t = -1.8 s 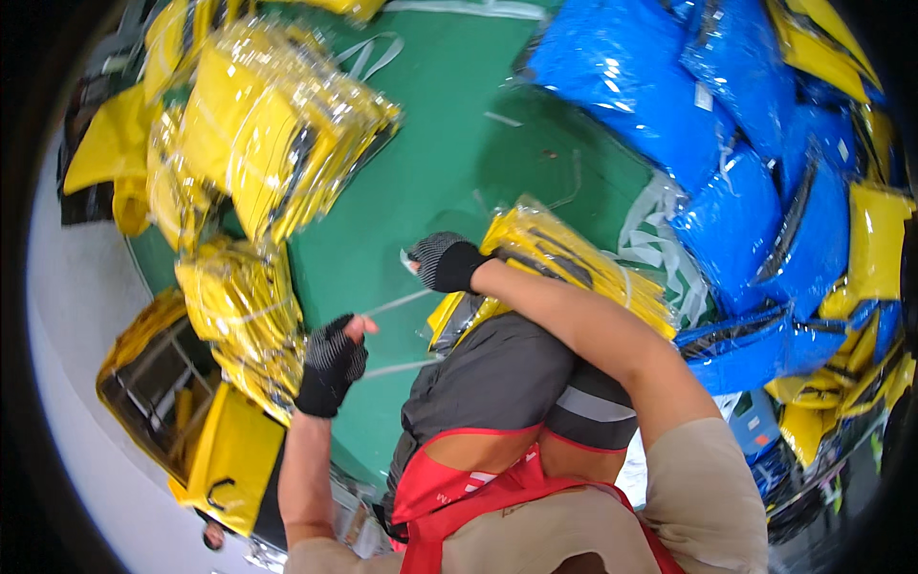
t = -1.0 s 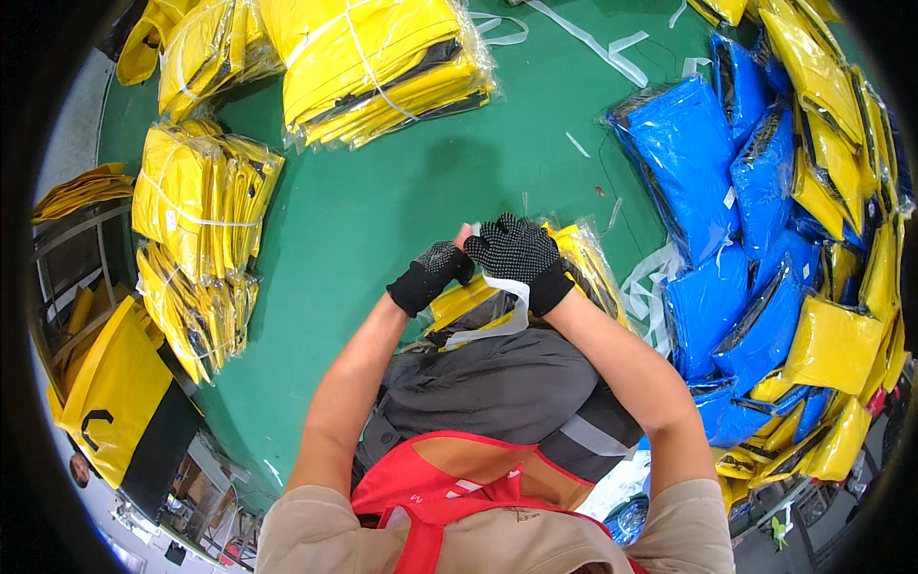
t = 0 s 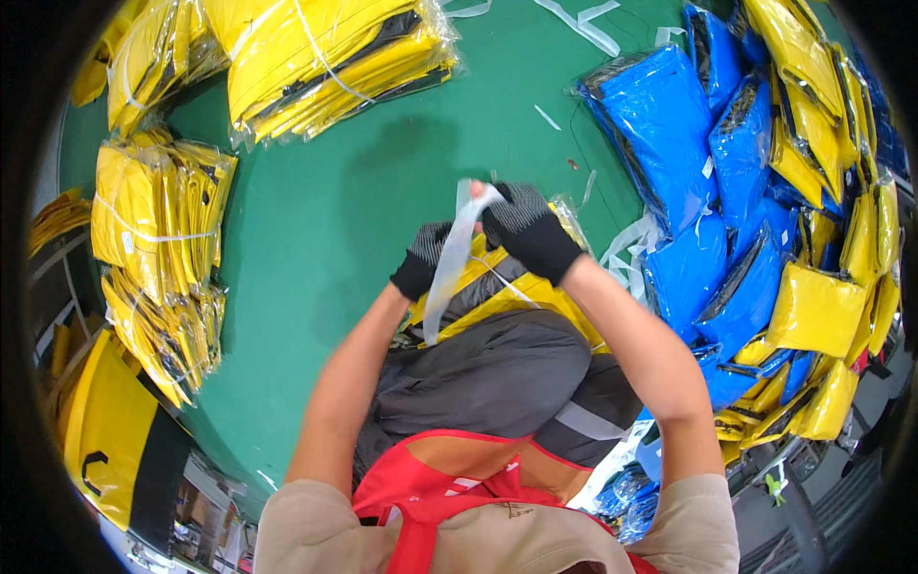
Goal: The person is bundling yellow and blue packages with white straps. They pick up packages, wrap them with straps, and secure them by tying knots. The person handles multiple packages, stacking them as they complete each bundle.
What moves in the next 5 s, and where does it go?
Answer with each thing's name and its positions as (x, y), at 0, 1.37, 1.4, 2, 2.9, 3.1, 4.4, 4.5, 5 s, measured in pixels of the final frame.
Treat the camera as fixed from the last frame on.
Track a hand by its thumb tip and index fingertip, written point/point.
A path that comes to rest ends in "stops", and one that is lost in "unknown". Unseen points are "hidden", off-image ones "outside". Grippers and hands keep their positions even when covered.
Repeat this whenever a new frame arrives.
bundle of yellow packages: (505, 284) (505, 284) (505, 284) (505, 284) (505, 284) (505, 284) (560, 317) (564, 329) (580, 337)
white tying strap: (462, 237) (438, 245) (436, 247) (461, 246) (446, 257) (445, 251) (581, 349) (582, 354) (587, 356)
left hand: (464, 222)/(470, 234) (378, 243)/(384, 262) (383, 264)/(380, 278) (462, 248)/(467, 246) (447, 246)/(451, 239) (438, 218)/(434, 217) (542, 367)/(575, 340) (543, 372)/(575, 341) (554, 376)/(581, 358)
right hand: (470, 202)/(475, 218) (453, 245)/(478, 250) (454, 243)/(477, 249) (459, 248)/(470, 247) (465, 236)/(450, 228) (464, 235)/(453, 226) (572, 386)/(602, 386) (575, 386)/(601, 386) (552, 399)/(590, 396)

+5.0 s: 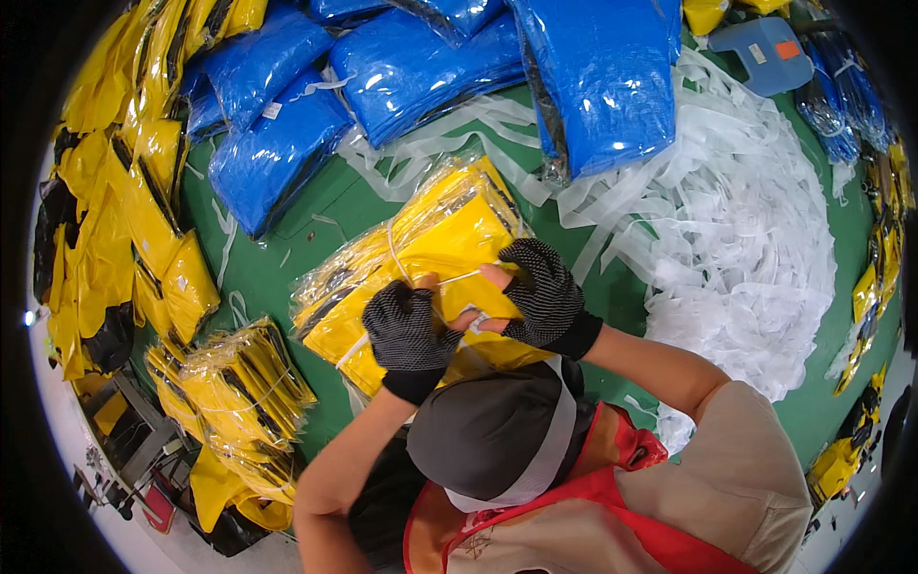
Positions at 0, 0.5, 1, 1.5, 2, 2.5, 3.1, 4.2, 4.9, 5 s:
bundle of yellow packages: (416, 273) (443, 288) (435, 295) (395, 296) (392, 311) (381, 321) (381, 321) (411, 285) (177, 344) (163, 397)
white tying strap: (416, 284) (421, 287) (408, 288) (420, 246) (469, 214) (416, 268) (408, 279) (445, 218) (208, 235) (156, 303)
long white strap: hidden hidden hidden hidden (472, 455) (484, 424) (450, 461) (505, 414) stops
orange thread snips: hidden hidden hidden hidden hidden (455, 73) (388, 425) (509, 156) (256, 360) (241, 376)
left hand: (460, 313)/(426, 285) (496, 333)/(489, 309) (499, 332)/(490, 294) (520, 308)/(461, 238) (406, 346)/(352, 338) (390, 410)/(395, 399) (369, 434)/(385, 428) (341, 342)/(370, 312) (157, 456)/(156, 415) (162, 488)/(155, 461)
right hand: (488, 323)/(490, 272) (532, 256)/(538, 231) (523, 233)/(525, 235) (555, 155)/(560, 154) (567, 163)/(569, 154) (472, 94)/(472, 85) (383, 423)/(413, 433) (434, 195)/(425, 190) (179, 275)/(180, 282) (138, 347)/(145, 357)

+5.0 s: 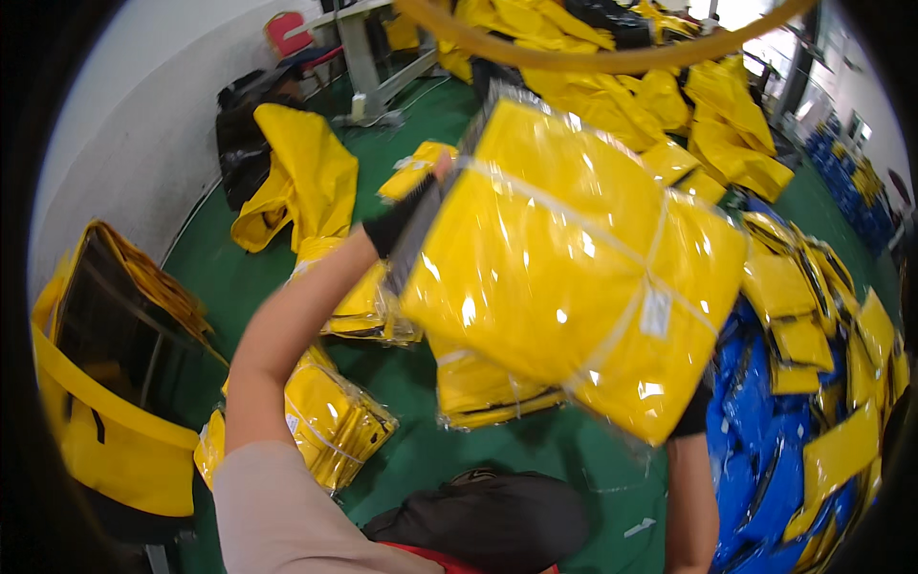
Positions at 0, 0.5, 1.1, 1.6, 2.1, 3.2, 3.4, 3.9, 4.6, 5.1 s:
bundle of yellow packages: (574, 265) (451, 187) (456, 190) (456, 190) hidden hidden hidden hidden hidden hidden
white tying strap: (610, 244) (488, 162) (481, 175) hidden hidden hidden hidden hidden hidden hidden
long white strap: outside outside outside outside outside (583, 557) (594, 538) (630, 542) stops
orange thread snips: (590, 420) (489, 283) (667, 404) outside outside outside outside outside (701, 547) outside
tangle of loose white straps: (672, 566) (672, 566) (672, 566) (672, 566) (672, 566) (672, 566) (672, 566) (672, 566) (672, 566) (622, 539)
blue wrapped package: (722, 506) (722, 506) (722, 506) (722, 506) (722, 506) (722, 506) (722, 506) (722, 506) (728, 502) (737, 489)
left hand: (442, 152)/(486, 172) (369, 220)/(363, 215) (252, 508)/(248, 511) (578, 480)/(593, 427) (674, 514)/(684, 510) (635, 166)/(631, 161) (656, 157)/(655, 153) (654, 338)/(671, 331) (743, 473)/(753, 461) (763, 454)/(770, 444)
right hand: (696, 341)/(668, 321) (489, 298)/(486, 290) (674, 401)/(667, 399) outside/(786, 567) outside outside outside outside (697, 549)/(717, 547) outside

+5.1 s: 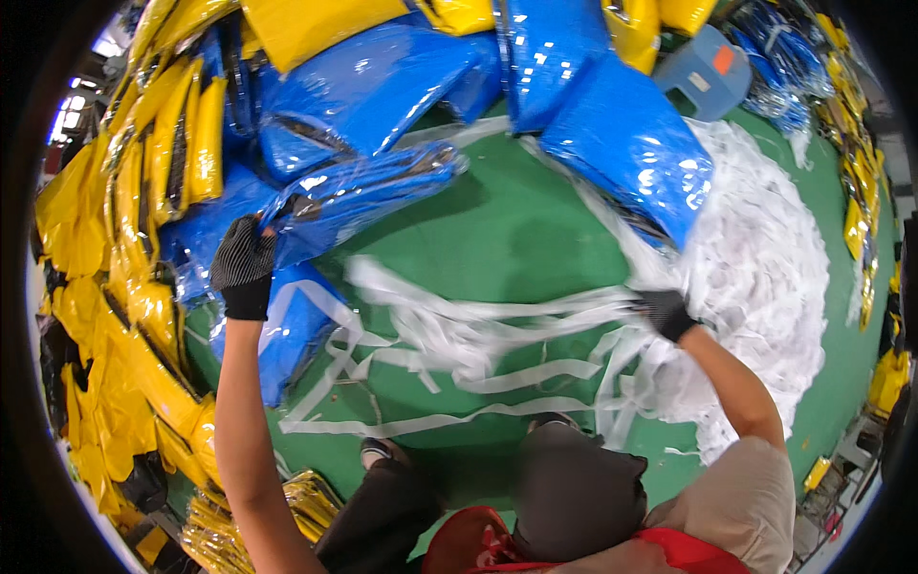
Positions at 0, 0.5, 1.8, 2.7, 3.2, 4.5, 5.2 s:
long white strap: (438, 420) (438, 420) (433, 330) (575, 278) stops
orange thread snips: (634, 303) (805, 314) (682, 298) (524, 191) (488, 188) hidden (492, 187)
tangle of loose white straps: (473, 327) (744, 327) hidden hidden hidden hidden hidden
blue wrapped package: (366, 194) (435, 214) (468, 208) (465, 299) (442, 329) (446, 404) (446, 404)
blue wrapped package: (628, 151) (628, 151) (628, 151) (628, 151) (628, 151) (434, 246) (429, 325)
left hand: (269, 230)/(254, 218) (428, 325)/(419, 289) (212, 404)/(202, 374) (459, 387)/(464, 385) (478, 321)/(457, 275) (255, 218)/(293, 201) (435, 326)/(408, 272)
right hand: (639, 308)/(637, 303) (807, 321)/(810, 314) (696, 292)/(702, 286) (513, 224)/(521, 188) (489, 209)/(496, 185) (517, 171)/(511, 154) (476, 400)/(463, 330)

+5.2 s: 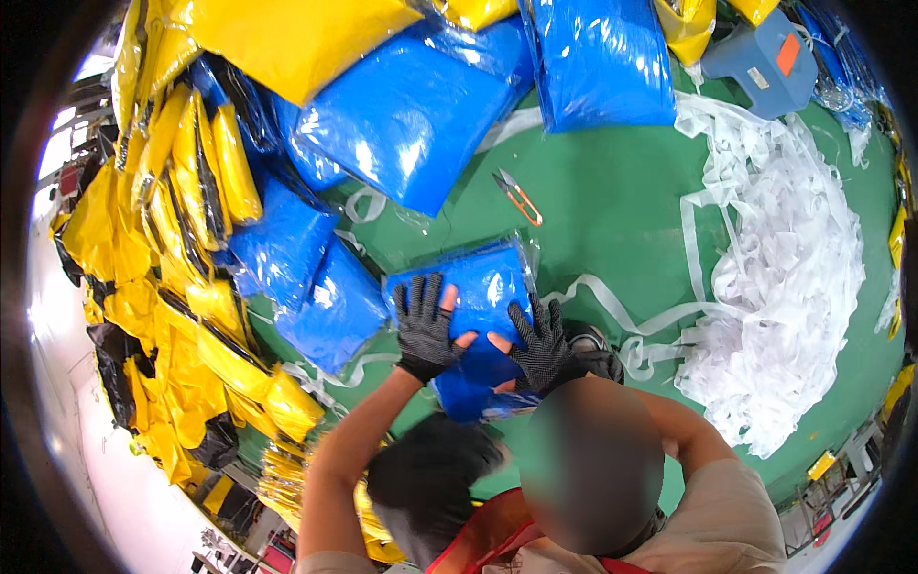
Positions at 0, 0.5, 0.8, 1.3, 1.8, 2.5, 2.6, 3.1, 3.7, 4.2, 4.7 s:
blue wrapped package: (466, 316) (462, 291) (466, 295) (467, 294) (467, 294) (467, 294) hidden hidden hidden hidden hidden
blue wrapped package: (600, 60) (600, 60) (600, 60) (603, 27) (581, 52) (372, 147) (396, 263) (404, 276) (459, 353) (447, 343) (451, 304)
blue wrapped package: (409, 118) (409, 118) (409, 118) (409, 118) (409, 118) (474, 125) (483, 237) hidden hidden hidden hidden
left hand: (469, 329)/(443, 284) (480, 321)/(461, 281) (486, 312)/(469, 273) (402, 231)/(378, 211) (459, 153)/(433, 116) (326, 205)/(359, 186) (325, 277)/(360, 263) (340, 282)/(369, 276) (432, 388)/(410, 362) (405, 333)/(336, 311) (463, 284)/(436, 248)
right hand: (504, 387)/(493, 332) (513, 337)/(496, 315) (524, 334)/(501, 306) (625, 85)/(657, 76) (671, 170)/(680, 137) (426, 106)/(441, 70) (452, 213)/(477, 167) (430, 285)/(444, 247) (513, 376)/(528, 346) (495, 302)/(542, 260) (492, 293)/(529, 244)

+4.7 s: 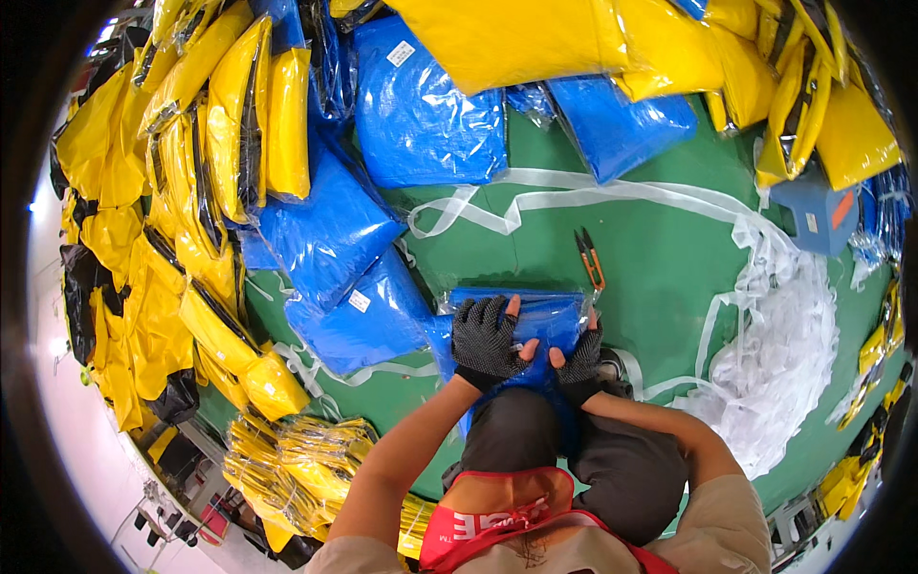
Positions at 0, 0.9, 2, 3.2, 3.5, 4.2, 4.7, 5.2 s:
blue wrapped package: (327, 222) (325, 222) (385, 338) (379, 360) (378, 356) (333, 386) (338, 342) (363, 345)
blue wrapped package: (427, 112) (427, 112) (386, 162) (372, 180) (397, 155) (403, 167) stops
blue wrapped package: (359, 316) (359, 316) (359, 316) (359, 316) (359, 316) (359, 316) (359, 316) (390, 305)
left hand: (535, 339)/(516, 297) (291, 255)/(301, 268) (350, 357)/(349, 358) (408, 273)/(393, 254) (425, 298)/(424, 282) (304, 373)/(294, 365) (317, 303)/(311, 296) (322, 307)/(320, 296)
right hand: (552, 349)/(589, 307) (350, 180)/(383, 183) (410, 230)/(408, 209) (396, 261)/(407, 257) (428, 217)/(437, 208) (370, 383)/(389, 362) (373, 374)/(386, 363) (379, 368)/(403, 347)

